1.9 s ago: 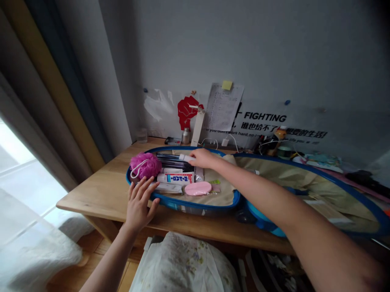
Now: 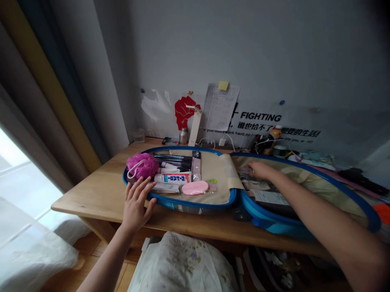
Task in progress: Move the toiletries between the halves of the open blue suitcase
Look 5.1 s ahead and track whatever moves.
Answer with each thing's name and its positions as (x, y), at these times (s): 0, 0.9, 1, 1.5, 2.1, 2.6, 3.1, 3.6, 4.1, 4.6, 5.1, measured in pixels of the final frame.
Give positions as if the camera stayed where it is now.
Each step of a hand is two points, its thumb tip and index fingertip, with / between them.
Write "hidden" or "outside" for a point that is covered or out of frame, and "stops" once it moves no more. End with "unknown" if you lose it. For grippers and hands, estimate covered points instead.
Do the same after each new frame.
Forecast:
slim grey cosmetic tube: (246, 170) (170, 158) stops
cream-colored tube: (247, 186) (247, 186) (247, 186) (247, 186) (247, 186) (247, 184) (240, 151) (166, 175) (163, 179) (168, 180) (168, 180)
right hand: (249, 173)/(247, 171) (172, 164)/(175, 162) (170, 164)/(173, 161) (182, 152)/(183, 150) (251, 186)/(249, 183) (251, 188)/(250, 184) (232, 148)/(229, 143) (165, 180)/(165, 176) (164, 185)/(161, 178) (243, 160)/(242, 161) (281, 203)/(266, 195)

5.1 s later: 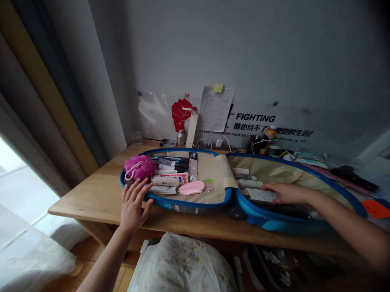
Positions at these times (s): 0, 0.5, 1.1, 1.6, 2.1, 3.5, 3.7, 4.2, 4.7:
long white box: (266, 195) (268, 194) (268, 169) (185, 146) (164, 152) stops
long black case: (278, 210) (278, 210) (278, 210) (278, 210) (278, 210) (278, 210) (278, 210) (278, 208) (278, 170)
right hand: (275, 201)/(261, 194) (285, 199)/(266, 190) (284, 173)/(270, 162) (195, 154)/(192, 143) (171, 156)/(169, 149) (244, 169)/(238, 167) (269, 195)/(260, 190) (280, 216)/(269, 208) (275, 173)/(271, 161)

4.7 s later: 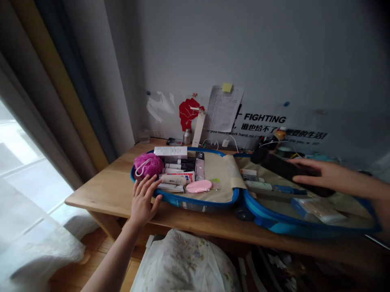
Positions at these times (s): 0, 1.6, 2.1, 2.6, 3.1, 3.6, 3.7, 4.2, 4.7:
long black case: (289, 172) (179, 189) stops
small pink and white box: (249, 172) (249, 172) (248, 172) (247, 172) (246, 171) (215, 155) (203, 162) (197, 171) (196, 171)
left hand: (159, 193)/(161, 179) (167, 190)/(168, 176) stops
right hand: (287, 175)/(281, 163) (233, 158)/(231, 157) (255, 173)/(248, 171) (250, 172)/(249, 172) (246, 171)/(250, 173) (212, 156)/(215, 161) (200, 163)/(206, 168) (194, 171)/(201, 176) (198, 163)/(202, 167)

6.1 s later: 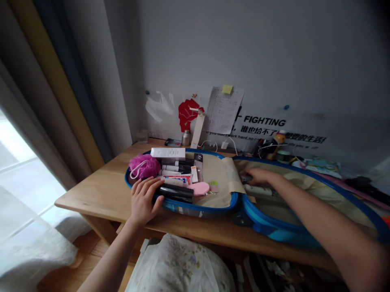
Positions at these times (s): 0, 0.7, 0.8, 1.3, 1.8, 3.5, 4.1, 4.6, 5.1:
clear plastic case: hidden (222, 157) (205, 158) (167, 174) (166, 175) (170, 179) stops
pale green-white bottle: (259, 191) (259, 191) (259, 191) hidden hidden (231, 150) (174, 168) (172, 170) (170, 173)

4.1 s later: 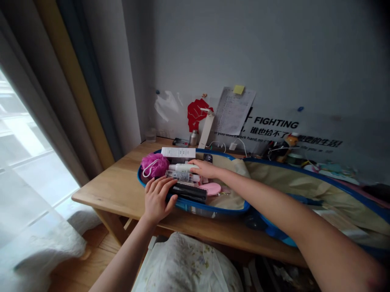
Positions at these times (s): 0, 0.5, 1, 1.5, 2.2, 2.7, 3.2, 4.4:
blue bottle: (303, 200) (303, 200) (303, 200) (303, 200) (295, 196) (239, 158) (182, 165) (184, 164)
right hand: (189, 169)/(186, 164) (189, 172)/(184, 166) (186, 176)/(180, 171) (245, 154)/(241, 160) (294, 186)/(293, 188) (238, 164)/(234, 155) (181, 169)/(182, 161) (201, 182)/(199, 180)

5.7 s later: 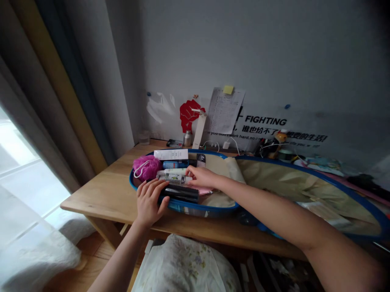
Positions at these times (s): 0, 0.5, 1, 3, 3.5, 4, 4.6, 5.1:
thin small metal tool: hidden hidden hidden hidden (260, 185) (214, 157) (204, 168) (204, 170)
right hand: (188, 184)/(185, 176) (186, 184)/(185, 168) (188, 178)/(185, 168) unknown

